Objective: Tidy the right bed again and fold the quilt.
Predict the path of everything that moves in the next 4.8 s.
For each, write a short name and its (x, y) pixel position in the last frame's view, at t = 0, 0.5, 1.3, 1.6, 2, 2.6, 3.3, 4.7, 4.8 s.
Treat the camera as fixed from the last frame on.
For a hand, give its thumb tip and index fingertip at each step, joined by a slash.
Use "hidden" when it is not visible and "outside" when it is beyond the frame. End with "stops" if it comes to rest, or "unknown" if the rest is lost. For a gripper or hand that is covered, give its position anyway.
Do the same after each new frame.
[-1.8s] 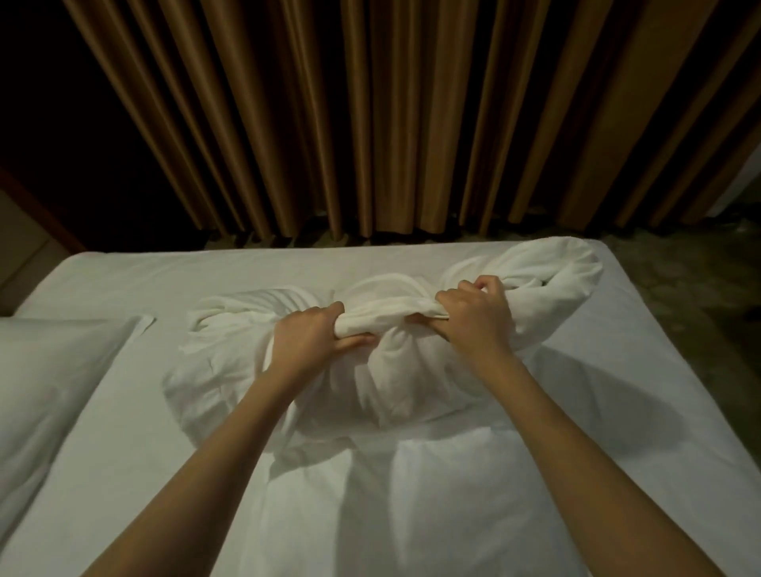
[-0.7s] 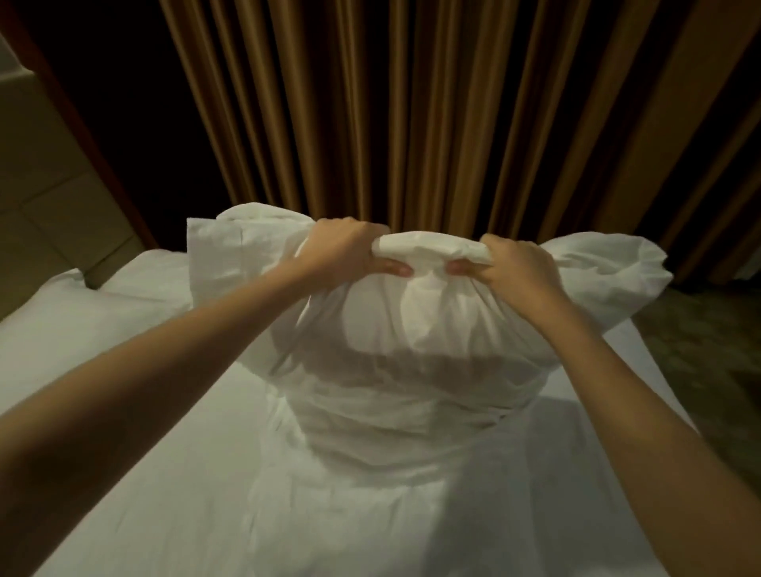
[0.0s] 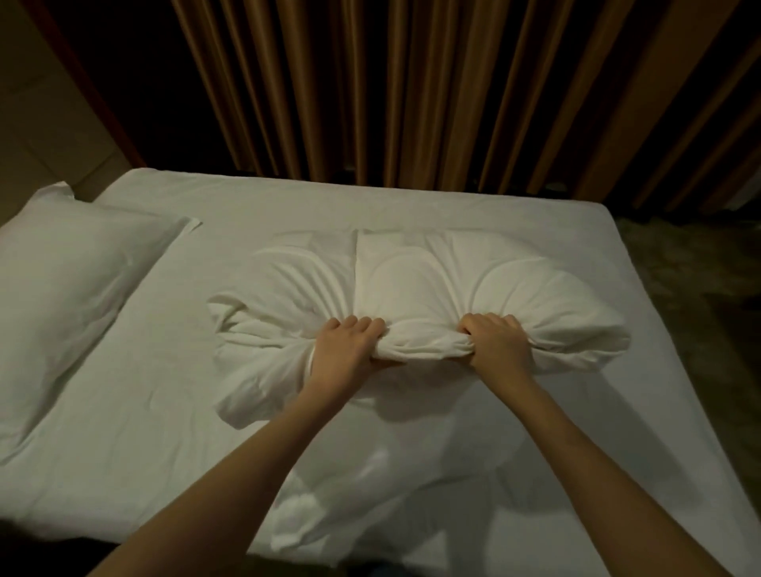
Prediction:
white quilt: (410, 315) (408, 358) (408, 370) (416, 373) (418, 375) (404, 379) (364, 387) (365, 373) (362, 355)
left hand: (405, 357)/(375, 338) (386, 486)/(369, 445) (291, 405)/(256, 411) (286, 422)/(258, 441) (277, 453)/(241, 466) (241, 507)/(240, 521) (280, 576)/outside (271, 470)/(225, 523) (264, 436)/(212, 476)
right hand: (452, 348)/(469, 347) (437, 443)/(448, 444) (440, 482)/(444, 480) (412, 513)/(434, 470) (348, 466)/(364, 437) (267, 484)/(251, 450) (273, 556)/(234, 539) (270, 483)/(261, 449) (256, 441)/(253, 409)

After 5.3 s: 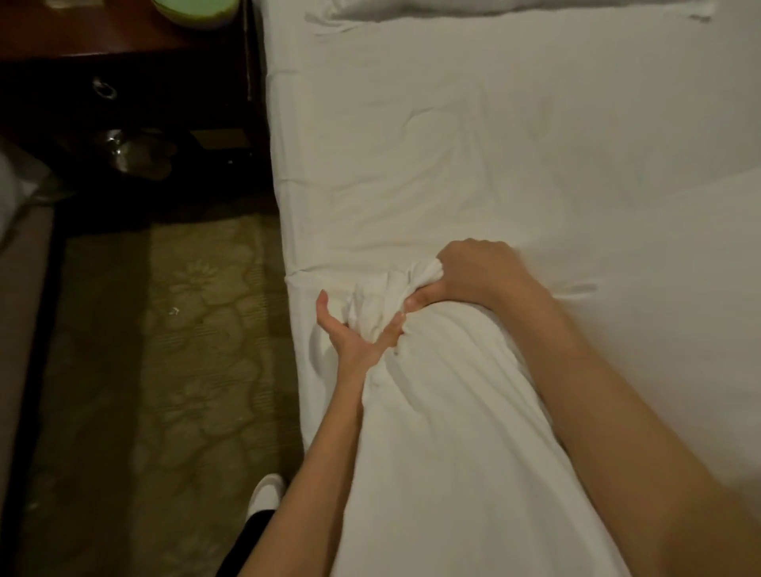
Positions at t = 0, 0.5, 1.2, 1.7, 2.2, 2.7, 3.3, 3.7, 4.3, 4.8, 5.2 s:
white quilt: (523, 416) (694, 470) (694, 470) (694, 470) (729, 500) outside outside (745, 387) outside (755, 465) outside
left hand: (413, 309)/(328, 287) (458, 408)/(354, 337) outside outside outside outside outside outside outside outside outside
right hand: (399, 304)/(446, 281) (465, 244)/(484, 207) outside/(576, 558) outside outside outside outside outside unknown

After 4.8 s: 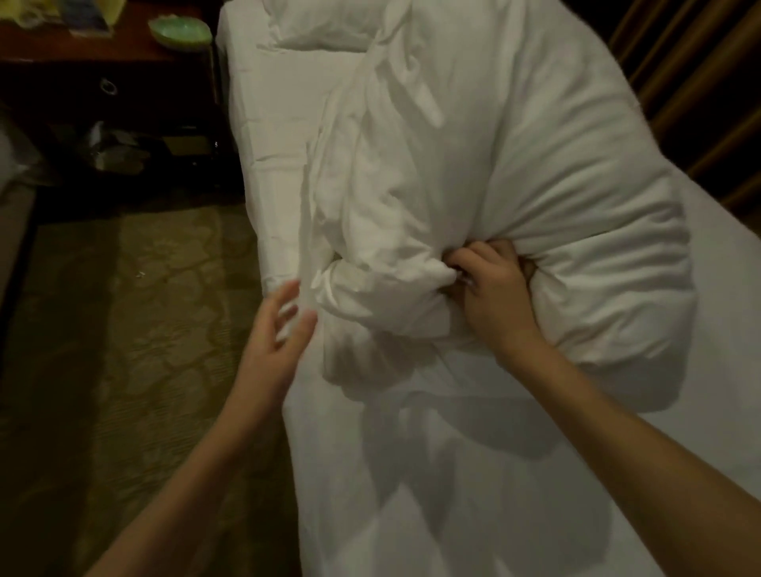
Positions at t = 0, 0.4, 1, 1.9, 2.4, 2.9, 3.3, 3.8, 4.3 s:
white quilt: (499, 202) (492, 179) (479, 218) (432, 182) (422, 192) (455, 217) stops
left hand: (317, 308)/(302, 274) (370, 228)/(352, 211) (358, 320)/(339, 298) (536, 322)/(550, 264) (519, 336)/(529, 285) (522, 106)/(527, 57) (442, 51)/(425, 21) (418, 116)/(409, 84) (381, 14)/(386, 24)
right hand: (443, 273)/(443, 269) (446, 198)/(452, 149) (381, 272)/(377, 231) (607, 391)/(664, 360) (645, 362)/(637, 356) (640, 210)/(636, 184) (509, 55)/(532, 42) (471, 118)/(485, 122) (438, 41)/(459, 35)

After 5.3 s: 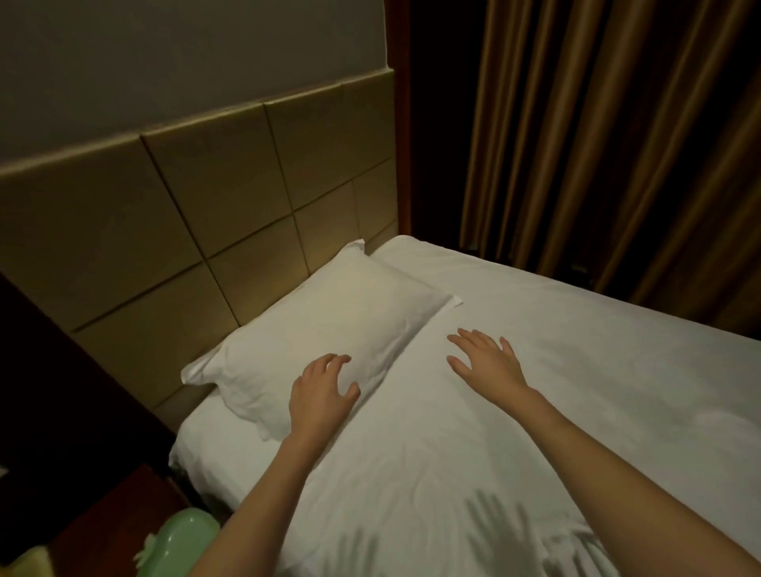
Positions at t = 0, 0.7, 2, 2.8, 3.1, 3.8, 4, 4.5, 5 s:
white pillow: (321, 339) (321, 339) (368, 332) (498, 304) (510, 311) stops
left hand: (353, 381)/(346, 357) (297, 314)/(294, 304) (333, 249)/(338, 249) (487, 193)/(490, 185) (491, 232)/(494, 215) (537, 290)/(539, 263) (546, 318)/(548, 289) (596, 396)/(591, 361) (635, 428)/(610, 398)
right hand: (450, 354)/(449, 333) (343, 297)/(345, 287) (386, 250)/(391, 249) (542, 215)/(550, 203) (552, 255)/(565, 239) (636, 310)/(652, 285) (666, 356)/(683, 327) (728, 432)/(734, 392) (702, 406)/(683, 372)

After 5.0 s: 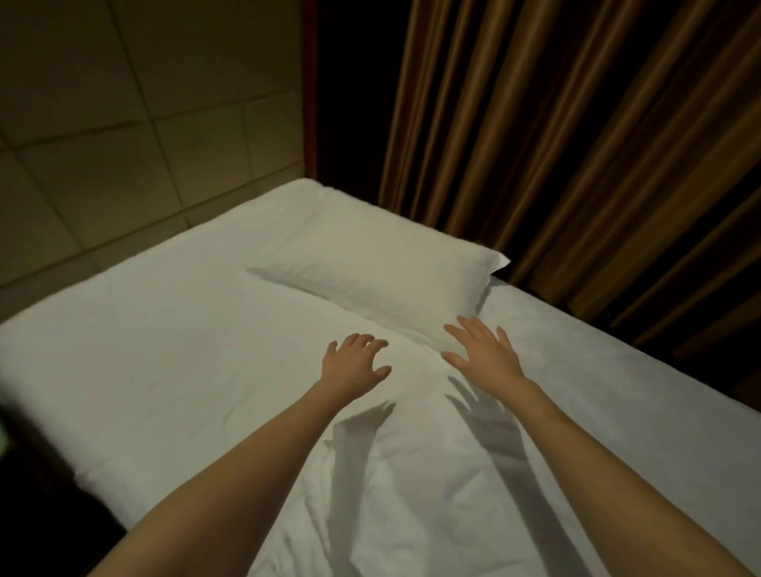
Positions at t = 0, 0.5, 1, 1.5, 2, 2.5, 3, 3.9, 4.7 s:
white quilt: (440, 488) (440, 488) (440, 488) (435, 485) (440, 474) (440, 483) (441, 497) (353, 438) (204, 295)
left hand: (388, 362)/(384, 337) (380, 419)/(373, 423) (376, 436)/(357, 434) (384, 438)/(372, 450) (397, 436)/(378, 440) (395, 440)/(382, 446) (379, 440)/(376, 455) (295, 381)/(299, 400) (143, 268)/(149, 284)
right hand: (443, 348)/(446, 321) (396, 401)/(391, 390) (382, 430)/(382, 414) (383, 436)/(390, 438) (396, 432)/(393, 410) (400, 433)/(400, 419) (392, 432)/(407, 423) (315, 373)/(335, 366) (164, 262)/(185, 256)

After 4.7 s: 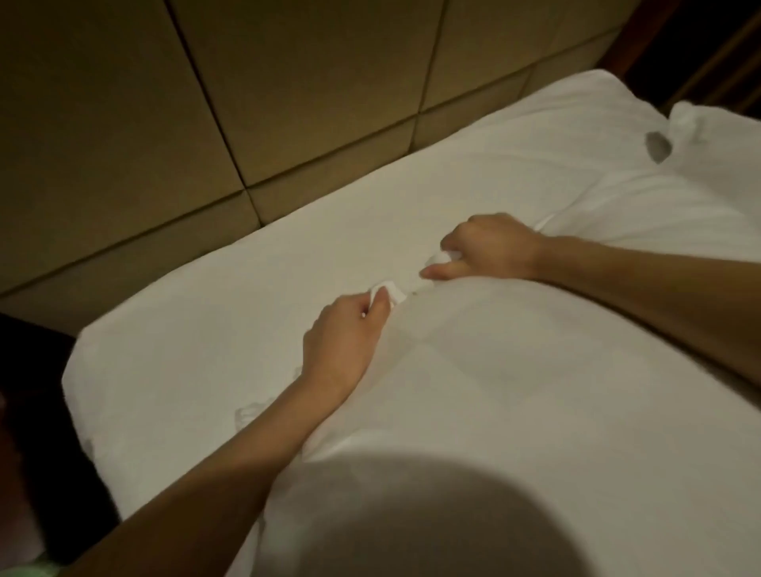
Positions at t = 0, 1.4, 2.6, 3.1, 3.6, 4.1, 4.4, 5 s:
white quilt: (535, 416) (522, 407) (400, 271) (375, 270) (445, 293) stops
left hand: (385, 285)/(388, 322) (366, 302)/(368, 327) (263, 127)/(255, 168) (267, 113)/(263, 143) (368, 18)/outside unknown
right hand: (420, 267)/(467, 261) (414, 295)/(445, 273) (315, 132)/(350, 127) (330, 58)/(351, 85) (543, 134)/(534, 96) unknown

